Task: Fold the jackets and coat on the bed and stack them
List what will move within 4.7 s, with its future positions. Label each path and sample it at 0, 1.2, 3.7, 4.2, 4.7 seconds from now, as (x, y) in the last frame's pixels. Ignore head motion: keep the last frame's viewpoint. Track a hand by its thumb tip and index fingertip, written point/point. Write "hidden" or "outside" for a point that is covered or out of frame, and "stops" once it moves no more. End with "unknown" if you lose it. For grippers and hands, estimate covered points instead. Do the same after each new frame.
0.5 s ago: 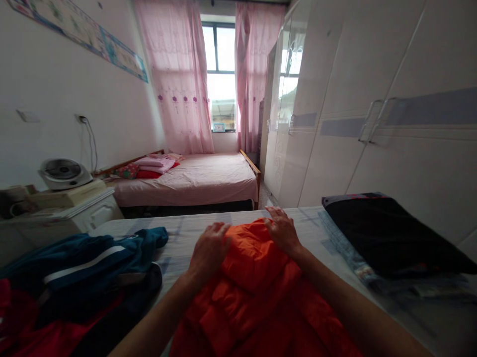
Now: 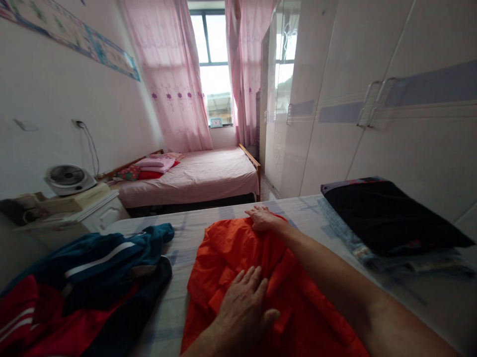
orange jacket with green print: (257, 293) outside (397, 309) (410, 219) (410, 219)
left hand: (276, 310)/(270, 277) outside unknown
right hand: (248, 223)/(247, 214) outside (447, 272)/(414, 241) (436, 182)/(429, 185) (350, 241)/(338, 226)

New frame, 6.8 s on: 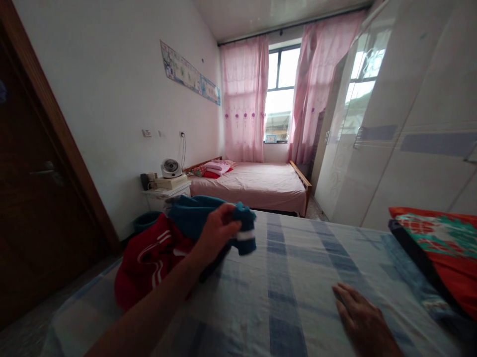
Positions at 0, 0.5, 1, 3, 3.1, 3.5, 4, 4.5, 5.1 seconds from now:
teal varsity jacket with grey sleeves: (209, 223) (254, 295) (252, 288) (305, 331) (301, 331) (292, 277) (284, 312) (280, 311) (301, 303)
left hand: (241, 225)/(240, 216) (223, 292)/(232, 285) (235, 305)/(239, 288) (272, 317)/(278, 306) (270, 297)/(270, 274) (264, 225)/(266, 227) (211, 268)/(211, 267) (264, 255)/(257, 240) (277, 240)/(279, 240)
right hand: (341, 303)/(332, 290) (340, 303)/(332, 289) (255, 346)/(251, 284) (424, 334)/(426, 317) (390, 329)/(391, 300) (356, 242)/(346, 238) unknown

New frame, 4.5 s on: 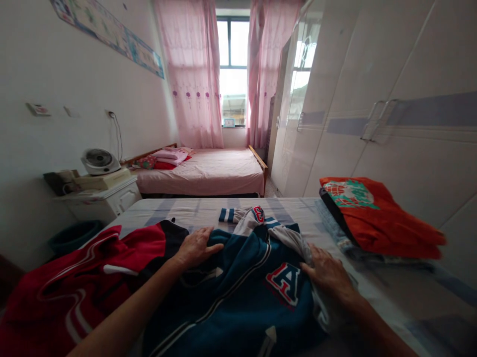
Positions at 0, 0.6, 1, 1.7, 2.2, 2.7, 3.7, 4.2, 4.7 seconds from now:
teal varsity jacket with grey sleeves: (242, 288) (259, 275) (227, 244) (218, 263) (219, 253) (229, 272) (237, 250) (240, 256) (241, 280)
left hand: (222, 243)/(216, 229) (234, 225)/(237, 224) (175, 179)/(173, 174) (178, 250)/(181, 254) (177, 235)/(180, 229) unknown
right hand: (304, 260)/(307, 247) (333, 248)/(326, 246) (312, 181)/(311, 182) (264, 269)/(262, 267) (258, 261)/(249, 245) (309, 281)/(303, 275) (295, 191)/(296, 191) (292, 232)/(290, 221) (328, 352)/(310, 302)

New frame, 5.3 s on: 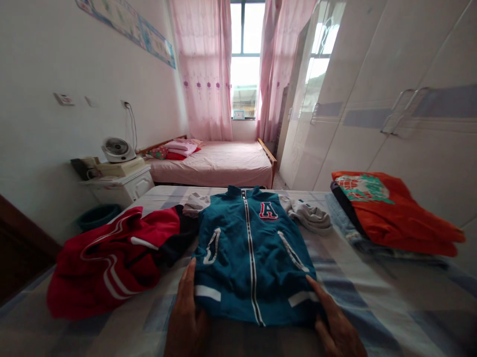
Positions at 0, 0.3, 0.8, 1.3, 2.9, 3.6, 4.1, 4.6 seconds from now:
teal varsity jacket with grey sleeves: (250, 253) (250, 250) (250, 253) (251, 251) (250, 239) (248, 240) stops
left hand: (199, 296)/(193, 262) (192, 265)/(187, 245) (173, 303)/(185, 275) unknown
right hand: (322, 316)/(311, 281) (322, 295)/(316, 265) (335, 301)/(325, 270) (341, 276)/(331, 261) (302, 216)/(297, 216) (285, 194)/(286, 193) (290, 206)/(293, 209) (276, 211)/(276, 203)

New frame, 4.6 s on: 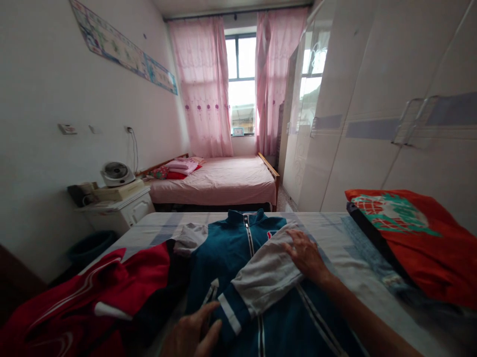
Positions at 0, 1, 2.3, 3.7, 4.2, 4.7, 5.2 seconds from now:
teal varsity jacket with grey sleeves: (253, 288) (254, 287) (255, 292) (255, 308) (258, 295) stops
left hand: (216, 316)/(220, 302) (211, 246)/(216, 238) (197, 303)/(199, 276) unknown
right hand: (285, 244)/(285, 233) (258, 291)/(253, 270) (245, 298)/(231, 275) (277, 280)/(264, 269) (294, 287)/(283, 276) (297, 291)/(287, 281) (297, 277)/(288, 265)

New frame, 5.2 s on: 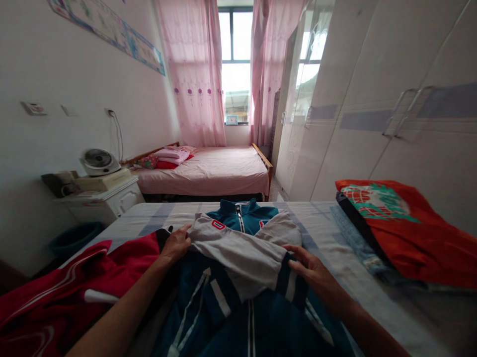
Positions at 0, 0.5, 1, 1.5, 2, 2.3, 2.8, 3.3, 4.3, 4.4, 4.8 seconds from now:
teal varsity jacket with grey sleeves: (247, 280) (247, 275) (248, 273) (244, 265) (247, 263) (249, 276) (249, 336) (248, 350) (251, 320) (252, 325) (251, 333)
left hand: (192, 239)/(195, 230) (204, 215)/(201, 214) (216, 235)/(215, 225) (217, 216)/(215, 210) (218, 206)/(218, 206) (187, 263)/(196, 260) outside/(201, 351) outside (177, 249)/(174, 249) (174, 261)/(168, 253) (176, 315)/(177, 296)
right hand: (288, 264)/(280, 253) (291, 275)/(286, 266) (294, 278)/(287, 266) (269, 210)/(270, 205) (264, 204)/(263, 201) (305, 255)/(302, 251) (339, 356)/(314, 334) outside (320, 249)/(323, 253) (319, 252)/(322, 248) (298, 251)/(292, 247)

